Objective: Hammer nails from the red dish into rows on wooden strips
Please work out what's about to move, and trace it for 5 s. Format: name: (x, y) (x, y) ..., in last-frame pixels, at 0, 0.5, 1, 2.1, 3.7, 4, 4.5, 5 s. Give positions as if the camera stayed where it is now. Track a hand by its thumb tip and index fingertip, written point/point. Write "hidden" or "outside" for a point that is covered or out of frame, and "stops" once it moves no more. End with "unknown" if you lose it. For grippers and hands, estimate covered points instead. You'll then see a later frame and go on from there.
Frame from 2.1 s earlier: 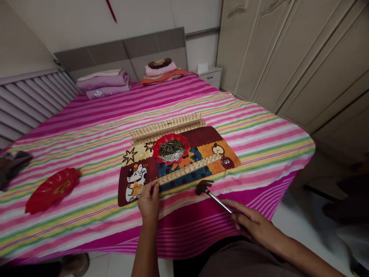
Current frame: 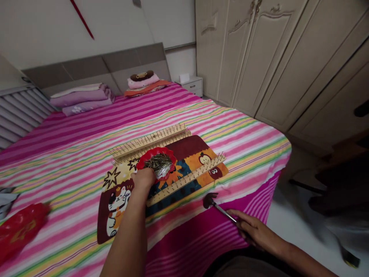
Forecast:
claw hammer: (229, 218) (229, 217) (230, 218) (199, 205) (229, 215) stops
left hand: (153, 177)/(155, 178) (151, 189)/(152, 185) unknown
right hand: (237, 221)/(226, 211) (237, 221)/(227, 210) (237, 222)/(227, 210) (210, 216)/(197, 202) (236, 218)/(225, 207) stops

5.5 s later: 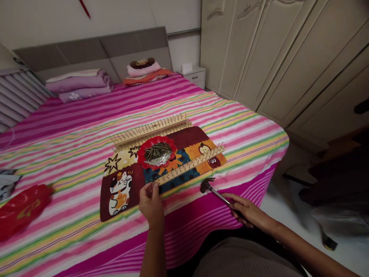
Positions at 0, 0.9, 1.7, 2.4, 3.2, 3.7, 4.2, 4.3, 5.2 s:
claw hammer: (225, 200) (179, 190) (223, 197) (223, 197) (224, 198) (224, 199) (206, 197) (192, 194) (221, 198)
left hand: (155, 183)/(152, 182) (158, 185)/(159, 183) (150, 162)/(150, 163) (150, 161)/(145, 164) (151, 183)/(149, 183) (151, 185)/(150, 185) (153, 187)/(153, 186) (153, 187)/(154, 186) (146, 186)/(146, 183)
right hand: (230, 204)/(221, 194) (188, 196)/(175, 187) (229, 200)/(221, 191) (229, 201)/(220, 192) (229, 201)/(221, 193) (228, 202)/(221, 194) (211, 204)/(202, 191) (201, 202)/(190, 189) (224, 201)/(216, 193)

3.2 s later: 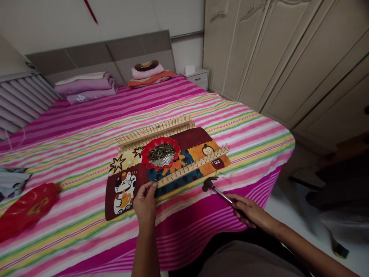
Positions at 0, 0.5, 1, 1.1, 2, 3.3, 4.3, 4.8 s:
claw hammer: (228, 200) (228, 200) (210, 198) (196, 194) (225, 199) (226, 201) (226, 200) (189, 195)
left hand: (155, 183)/(153, 184) (155, 185)/(154, 185) (157, 187)/(157, 186) (157, 188)/(157, 186) (150, 185)/(150, 183) (148, 188)/(145, 185) (151, 186)/(150, 185) (153, 188)/(155, 188)
right hand: (234, 203)/(225, 195) (233, 204)/(225, 196) (215, 205)/(206, 192) (205, 203)/(194, 189) (228, 203)/(220, 195) (232, 203)/(224, 195) (231, 204)/(223, 196) (198, 203)/(186, 191)

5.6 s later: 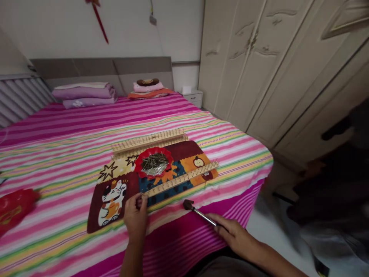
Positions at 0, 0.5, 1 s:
claw hammer: (208, 219) (217, 222) (216, 221)
wooden strip studded with nails: (181, 179) (179, 183) (178, 188)
left hand: (145, 196)/(142, 195) (151, 205)/(146, 198) (150, 216)/(144, 210)
right hand: (215, 227)/(204, 217) (225, 227)/(215, 215) (224, 227)/(215, 215)

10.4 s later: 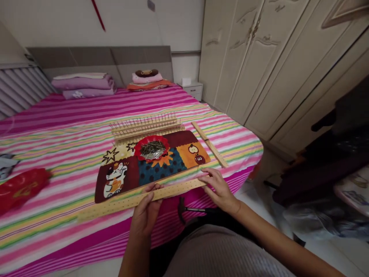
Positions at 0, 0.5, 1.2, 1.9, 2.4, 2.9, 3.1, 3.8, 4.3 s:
claw hammer: (199, 210) (199, 210) (199, 210) (199, 210) (199, 210) (198, 208) (203, 203) (207, 194) (210, 193)
plain wooden strip with holes: (147, 198) (147, 198) (158, 180) (155, 173) (154, 169) (152, 171) (150, 174) (152, 162) (152, 162)
left hand: (151, 190)/(152, 184) (155, 194)/(153, 187) (124, 196)/(123, 195) unknown
right hand: (205, 184)/(198, 180) (207, 182)/(200, 176) (201, 168)/(202, 172) (207, 181)/(204, 177) (208, 213)/(199, 207) (206, 212)/(198, 212) (206, 205)/(203, 208) (208, 196)/(207, 199) (211, 194)/(209, 198)

